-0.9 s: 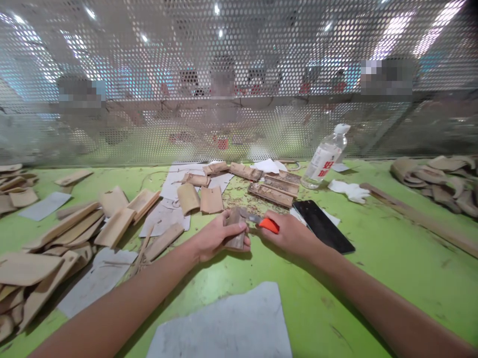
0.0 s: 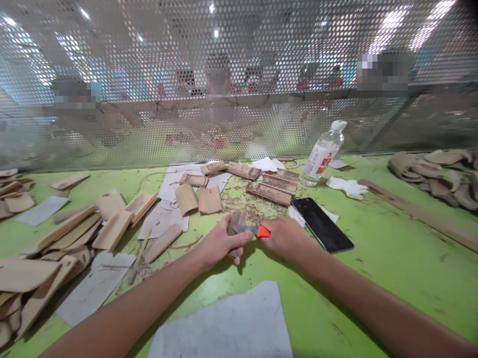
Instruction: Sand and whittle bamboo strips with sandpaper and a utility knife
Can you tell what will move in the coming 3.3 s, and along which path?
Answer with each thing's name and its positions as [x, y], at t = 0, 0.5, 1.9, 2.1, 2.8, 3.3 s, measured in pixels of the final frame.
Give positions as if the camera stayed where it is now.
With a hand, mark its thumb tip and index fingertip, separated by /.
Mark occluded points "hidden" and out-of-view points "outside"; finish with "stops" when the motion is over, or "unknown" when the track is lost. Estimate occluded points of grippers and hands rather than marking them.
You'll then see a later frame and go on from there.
orange utility knife: [260, 231] [268, 217] [260, 226] [263, 215] [261, 234] [260, 228]
left hand: [259, 233]/[243, 223] [258, 240]/[243, 222] [254, 225]/[240, 222] [252, 222]/[240, 224] [257, 235]/[240, 224] [254, 226]/[240, 227]
right hand: [261, 236]/[264, 241] [272, 219]/[274, 227] [258, 229]/[265, 235] [264, 219]/[268, 225] [259, 237]/[266, 243] [258, 229]/[265, 236]

